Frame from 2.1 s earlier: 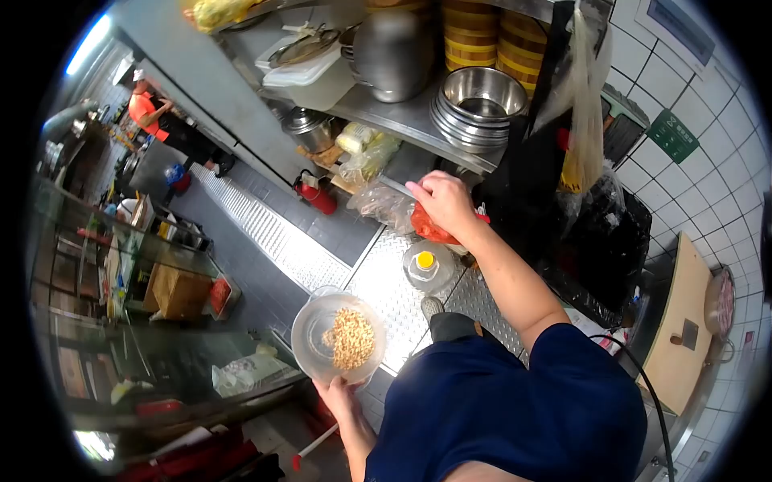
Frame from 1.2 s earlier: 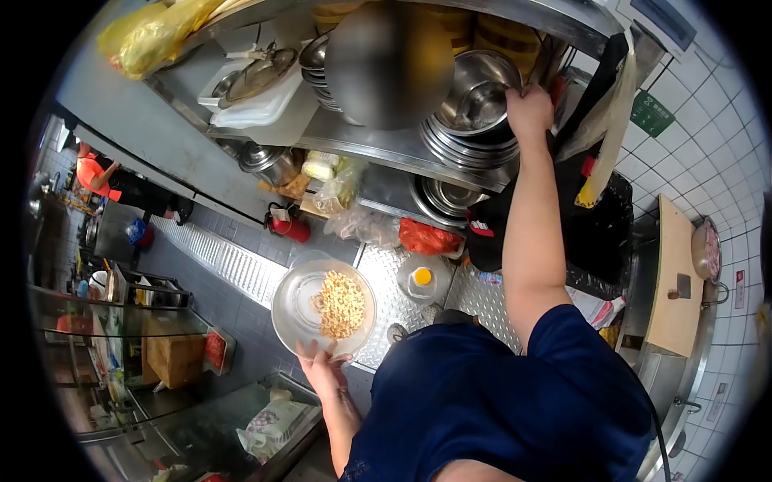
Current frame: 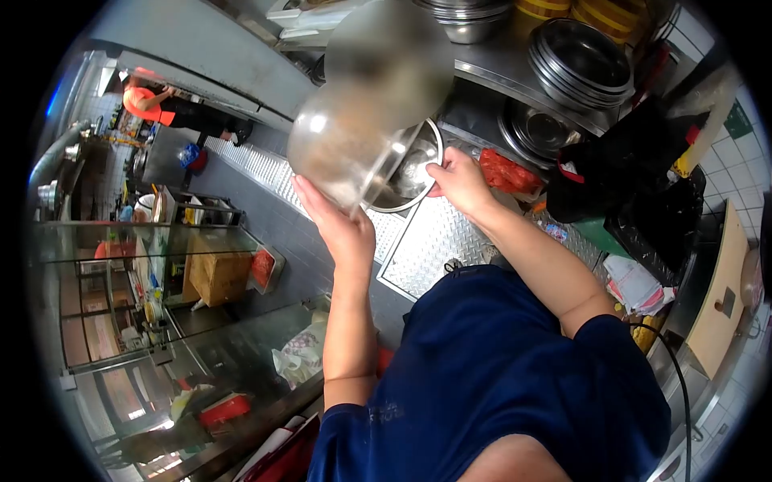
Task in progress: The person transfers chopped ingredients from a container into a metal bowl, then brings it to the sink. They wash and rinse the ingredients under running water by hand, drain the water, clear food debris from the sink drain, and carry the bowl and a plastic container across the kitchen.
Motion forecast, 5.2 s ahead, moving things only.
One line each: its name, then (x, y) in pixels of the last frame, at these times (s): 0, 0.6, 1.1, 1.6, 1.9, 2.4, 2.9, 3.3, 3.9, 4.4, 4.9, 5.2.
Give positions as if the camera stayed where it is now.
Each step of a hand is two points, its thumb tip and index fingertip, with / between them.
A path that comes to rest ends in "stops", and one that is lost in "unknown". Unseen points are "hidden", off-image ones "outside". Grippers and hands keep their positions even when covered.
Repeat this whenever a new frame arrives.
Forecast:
clear plastic container: (346, 151) (393, 143) (350, 132) (305, 167) (309, 165) (318, 183) (415, 162) (502, 187) (543, 276) (612, 269) (679, 298) (703, 318)
stainless steel bowl: (404, 169) (416, 158) (416, 157) (426, 156) (430, 158) (471, 166) (582, 219) (632, 261) (684, 289) (695, 324) (707, 350) (711, 337)
left hand: (347, 206)/(299, 178) (366, 192)/(334, 176) (348, 190)/(294, 181) (319, 219)/(282, 211) (317, 223)/(284, 217) (326, 232)/(309, 216) (395, 214)/(376, 185) (472, 248)/(440, 204) (519, 313)/(515, 299) (587, 291)/(587, 270) (671, 313)/(667, 286) (695, 339)/(695, 310)
right hand: (429, 168)/(439, 174) (435, 159)/(437, 161) (443, 165)/(445, 168) (464, 171)/(462, 167) (464, 173)/(461, 168) (506, 195)/(506, 191) (603, 264)/(603, 267) (645, 305)/(645, 307) (687, 330)/(685, 332) (687, 351)/(686, 351) (699, 369)/(696, 371) (707, 354)/(704, 354)

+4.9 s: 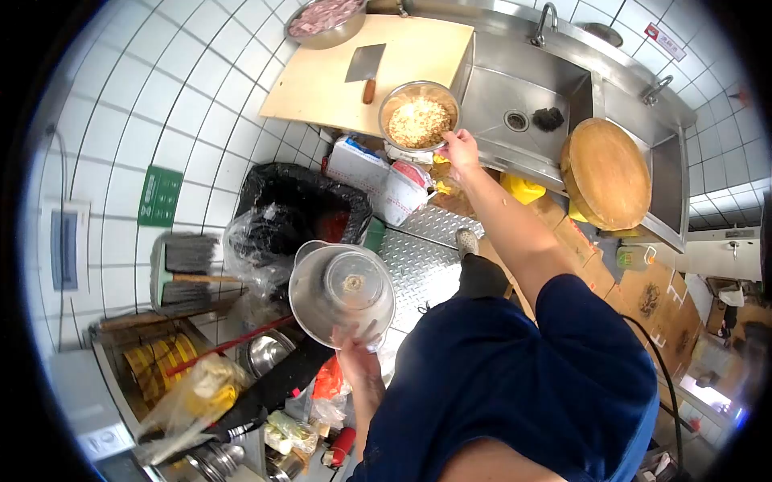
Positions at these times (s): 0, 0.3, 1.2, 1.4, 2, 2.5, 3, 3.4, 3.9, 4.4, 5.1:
clear plastic container: (341, 294) (350, 235) (468, 97) (493, 90) (529, 85) (514, 101) (539, 81) (532, 71) (539, 78) (540, 80) (533, 85)
stainless steel bowl: (419, 116) (407, 93) (393, 78) stops
left hand: (351, 334)/(335, 322) (368, 273)/(344, 262) (443, 102)/(432, 94) (480, 90)/(472, 83) (524, 81)/(517, 80) (512, 96)/(494, 96) (529, 76)/(520, 69) (524, 63)/(509, 56) (530, 74)/(522, 67) (530, 73)/(522, 65) (525, 79)/(518, 80)
right hand: (444, 132)/(449, 136) (427, 101)/(431, 105) (554, 59)/(563, 59) (549, 43)/(556, 44) (541, 46)/(540, 51) (530, 69)/(531, 70) (538, 74)/(543, 80) (528, 76)/(531, 80) (524, 78)/(526, 81) (529, 80)/(530, 81) (551, 29)/(545, 29)

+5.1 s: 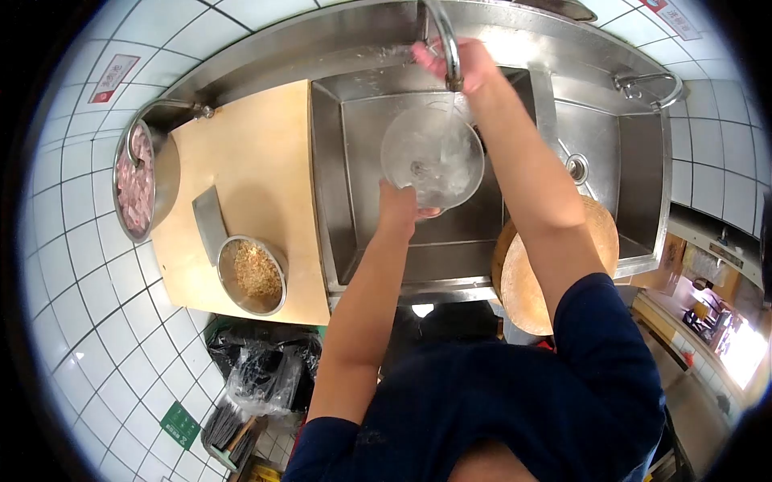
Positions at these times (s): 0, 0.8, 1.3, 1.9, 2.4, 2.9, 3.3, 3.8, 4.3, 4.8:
clear plastic container: (432, 158) (288, 109) (231, 144) stops
stainless steel bowl: (252, 275) (252, 275) (252, 275) (254, 273) (377, 176) (437, 134) (441, 141) (448, 144) (437, 143) (443, 145)
left hand: (415, 192)/(405, 178) (272, 173)/(229, 154) (251, 199)/(246, 194) (274, 302)/(271, 291) (368, 217)/(362, 195) (419, 163)/(413, 146) (419, 169)/(414, 150) (426, 170)/(422, 153) stops
right hand: (441, 40)/(430, 41) (390, 110)/(385, 114) (415, 108)/(429, 93) (444, 65)/(442, 44) (448, 66)/(439, 51) (428, 77)/(420, 72) (464, 70)/(454, 57) (485, 70)/(477, 53) (485, 79)/(477, 59) (465, 103)/(467, 97)

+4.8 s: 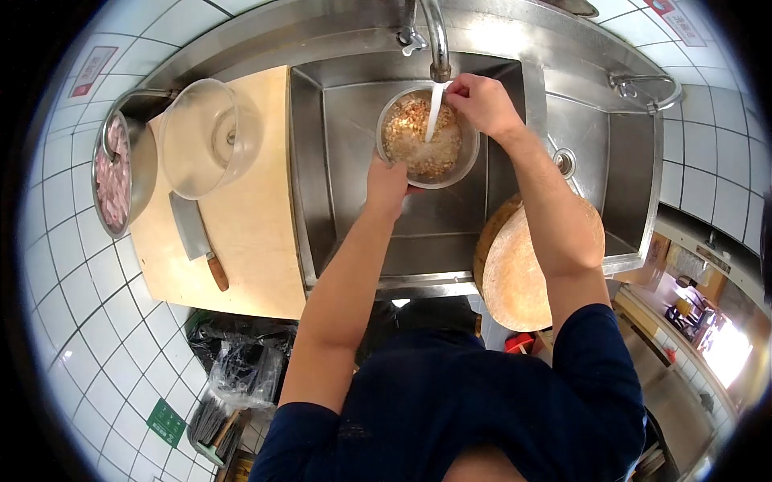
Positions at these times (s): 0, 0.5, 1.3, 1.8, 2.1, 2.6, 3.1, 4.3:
right hand: (452, 93)/(455, 87) (454, 103)/(455, 98) (424, 141)/(411, 121) (423, 126)/(418, 116) (427, 114)/(427, 110) (421, 109)/(414, 115) (461, 57)/(447, 59) (432, 41)/(419, 45)

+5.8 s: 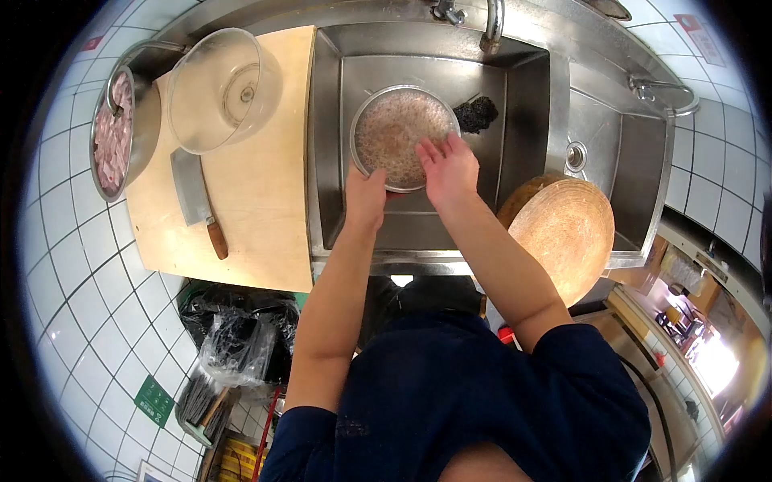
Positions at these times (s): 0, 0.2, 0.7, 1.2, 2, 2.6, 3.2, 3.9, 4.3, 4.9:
stainless steel bowl: (404, 137) (408, 138) (408, 139) (394, 137) (391, 128) (395, 126) (394, 124) (396, 122) stops
left hand: (386, 171)/(380, 148) (389, 173)/(383, 152) (388, 168)/(385, 148) (367, 165)/(365, 144) (362, 160)/(356, 134) (368, 160)/(361, 132) (365, 159)/(357, 132) (369, 159)/(359, 127) (370, 157)/(359, 126) (371, 153)/(361, 120)
right hand: (452, 135)/(444, 134) (452, 123)/(443, 120) (462, 105)/(455, 101) (479, 103)/(465, 104) (463, 100)/(446, 89) (471, 99)/(457, 87) (475, 98)/(462, 87) stops

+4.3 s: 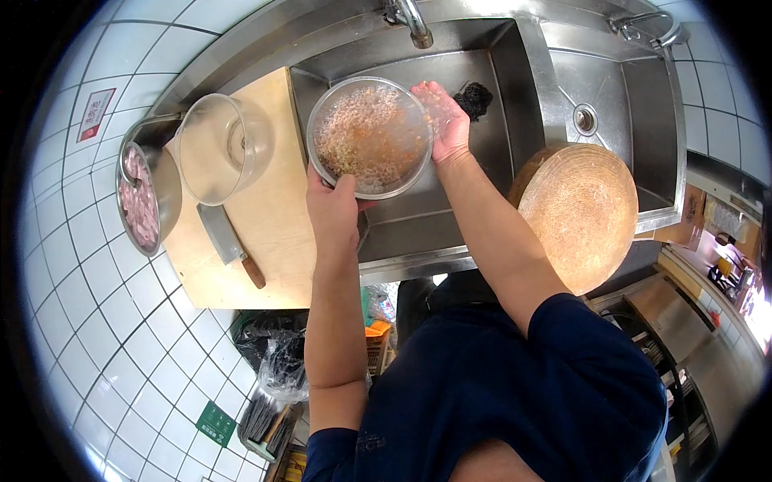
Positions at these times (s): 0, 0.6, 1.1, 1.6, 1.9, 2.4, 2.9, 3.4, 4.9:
stainless steel bowl: (369, 137) (369, 135) (368, 133) (370, 131) (371, 130) (373, 132) (365, 137) (345, 150) (311, 425)
handful of chopped food scraps: hidden (426, 91) (427, 90) (427, 92) (427, 93) (428, 96) (425, 97) (427, 98) (233, 405)
left hand: (351, 177)/(337, 152) (349, 174)/(335, 147) (351, 174)/(329, 141) (352, 171)/(323, 137) (354, 170)/(318, 136) (357, 170)/(318, 136) (347, 181)/(328, 148) (332, 201)/(314, 173) (331, 441)/(322, 436)
right hand: (441, 90)/(431, 85) (440, 89)/(433, 85) (445, 92)/(434, 85) (445, 91)/(434, 86) (444, 92)/(434, 86) (447, 95)/(436, 88) (444, 94)/(431, 85) (449, 90)/(433, 79) (221, 399)/(224, 406)

